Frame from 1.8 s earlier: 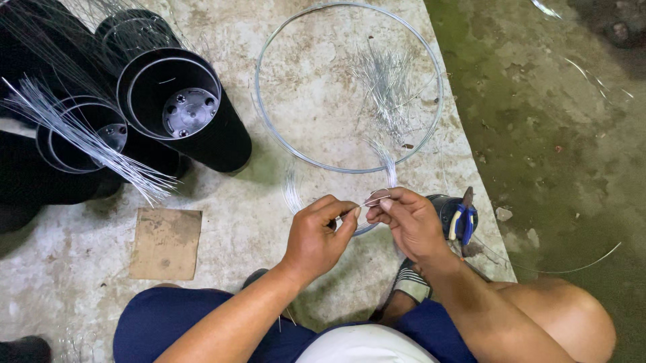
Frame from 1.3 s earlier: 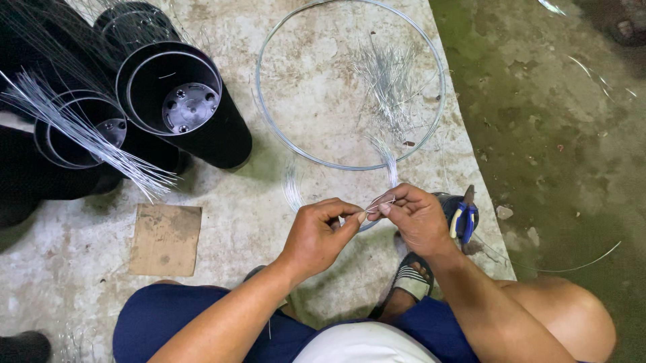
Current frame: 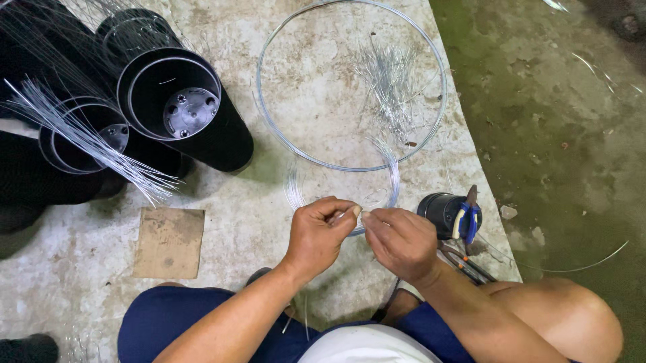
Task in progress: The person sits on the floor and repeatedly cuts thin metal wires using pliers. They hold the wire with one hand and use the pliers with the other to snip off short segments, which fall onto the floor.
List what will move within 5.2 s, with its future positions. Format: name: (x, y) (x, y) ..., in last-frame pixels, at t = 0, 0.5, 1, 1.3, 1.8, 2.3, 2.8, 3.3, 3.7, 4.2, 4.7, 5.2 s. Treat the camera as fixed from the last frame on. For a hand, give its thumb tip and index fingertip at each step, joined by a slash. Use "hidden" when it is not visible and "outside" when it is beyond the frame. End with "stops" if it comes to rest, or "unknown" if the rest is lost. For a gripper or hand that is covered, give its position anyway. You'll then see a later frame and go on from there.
few long thin wires twisted together: (360, 213) (370, 223) (372, 226) (364, 216) (365, 218) (373, 225) (363, 214) (365, 212) (370, 230) (367, 224) (362, 222) (369, 224)
left hand: (356, 214)/(359, 212) (366, 228)/(368, 223) (365, 233)/(369, 228) (359, 216)/(360, 211) (360, 219)/(362, 212) (365, 233)/(371, 227) (356, 216)/(360, 209) (362, 219)/(362, 213) (365, 240)/(367, 234) (362, 233)/(366, 223) (352, 225)/(359, 214) (359, 228)/(361, 224)
right hand: (368, 225)/(365, 214) (380, 217)/(376, 212) (383, 222)/(378, 222) (374, 225)/(372, 221) (372, 224)/(372, 218) (379, 217)/(377, 219) (375, 220)/(370, 216) (373, 218)/(375, 214) (374, 228)/(374, 231) (376, 230)/(371, 232) (369, 231)/(364, 236) (377, 234)/(380, 221)

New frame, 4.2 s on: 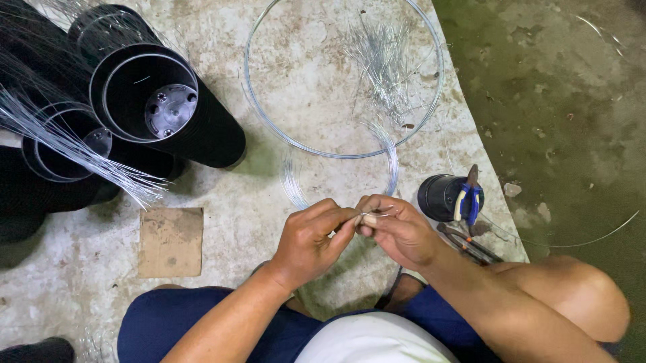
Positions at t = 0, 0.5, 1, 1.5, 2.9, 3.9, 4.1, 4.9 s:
few long thin wires twisted together: (360, 214) (356, 212) (361, 214) (364, 218) (366, 226) (369, 234) (367, 227) (380, 150)
left hand: (354, 224)/(358, 214) (343, 217)/(350, 205) (351, 219)/(354, 214) (357, 226)/(360, 222) (356, 241)/(362, 226) (361, 245)/(360, 237) (360, 231)/(358, 226) (370, 216)/(370, 198)
right hand: (370, 220)/(366, 222) (364, 221)/(360, 226) (370, 224)/(370, 210) (374, 223)/(373, 216) (375, 234)/(378, 225) (375, 241)/(380, 236) (376, 232)/(379, 223) (375, 202)/(368, 203)

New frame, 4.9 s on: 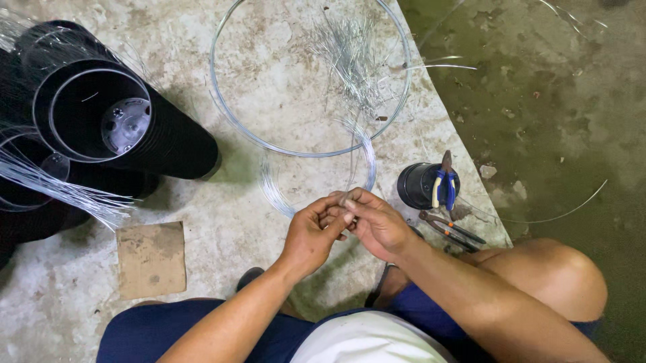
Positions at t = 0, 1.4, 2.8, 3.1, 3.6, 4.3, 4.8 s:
pliers with blue and cream handles: (445, 179) (386, 167) (343, 214) (343, 212) (339, 217) (342, 217) (346, 217)
few long thin wires twisted together: (353, 151) (339, 139) (325, 149) (326, 150) (341, 139) stops
left hand: (348, 218)/(348, 200) (307, 200)/(309, 195) (301, 206)/(300, 201) (300, 203)/(300, 200) (304, 200)/(312, 203) (307, 202)/(318, 205) (312, 206)/(314, 207)
right hand: (352, 204)/(345, 205) (386, 177)/(398, 166) (341, 228)/(343, 220) (343, 229)/(339, 220) (338, 233)/(333, 222) (339, 233)/(333, 224) (342, 230)/(340, 218)

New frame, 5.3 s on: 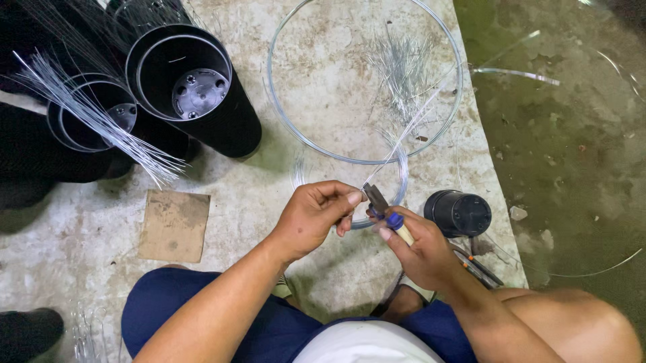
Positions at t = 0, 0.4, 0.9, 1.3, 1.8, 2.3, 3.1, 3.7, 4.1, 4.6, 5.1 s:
few long thin wires twisted together: (412, 125) (426, 126) (435, 132) (437, 135) (434, 158) (429, 140) (420, 140) (403, 145) (404, 145) (400, 143) (398, 143)
left hand: (356, 197)/(365, 201) (355, 200)/(367, 208) (353, 200)/(364, 210) (352, 204)/(361, 216) (358, 197)/(353, 188) (353, 201)/(352, 185) (353, 200)/(353, 193) (353, 197)/(356, 197) stops

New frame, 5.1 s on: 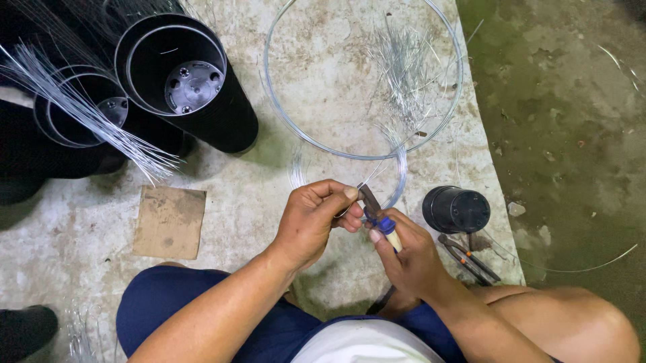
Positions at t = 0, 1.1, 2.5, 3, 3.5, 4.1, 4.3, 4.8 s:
pliers with blue and cream handles: (384, 222) (387, 222) (390, 221) (391, 227) (395, 227) (399, 209) (399, 215) (396, 222)
few long thin wires twisted together: (399, 141) (397, 139) (398, 141) (406, 145) (399, 141) (369, 146) (373, 144) (381, 153)
left hand: (350, 191)/(358, 200) (354, 196)/(363, 203) (359, 204)/(361, 200) (355, 206)/(364, 211) (361, 209)/(367, 207) (359, 203)/(361, 203) (360, 203)/(363, 203) (361, 206)/(364, 211)
right hand: (373, 235)/(373, 224) (377, 233)/(375, 223) (382, 234)/(381, 225) (380, 236)/(376, 223) (388, 235)/(385, 228) (396, 223)/(395, 204) (392, 230)/(390, 214) (389, 238)/(387, 219)

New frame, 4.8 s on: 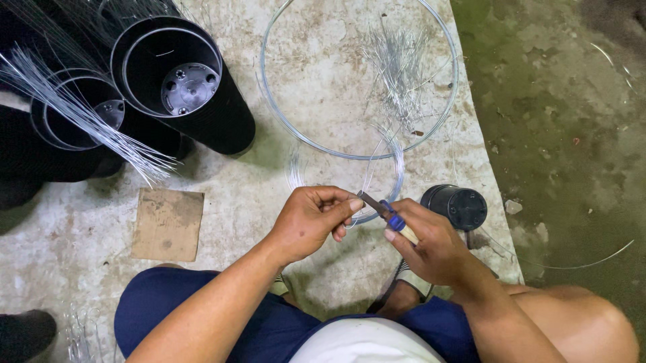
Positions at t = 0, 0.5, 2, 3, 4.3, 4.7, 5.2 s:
pliers with blue and cream handles: (394, 220) (393, 221) (447, 175) (472, 213) stops
few long thin wires twisted together: (378, 151) (379, 152) (378, 156) (378, 178) (428, 172) (436, 176) (375, 75)
left hand: (358, 205)/(361, 210) (359, 205)/(360, 211) (357, 200)/(360, 202) (358, 201)/(361, 204) (356, 212)/(358, 222) (358, 214)/(360, 224) (335, 183)/(343, 187)
right hand: (387, 236)/(384, 217) (388, 231)/(386, 221) (436, 182)/(447, 187) (388, 195)/(373, 182) (481, 145)/(476, 145) (518, 139)/(516, 140) (550, 142)/(527, 137)

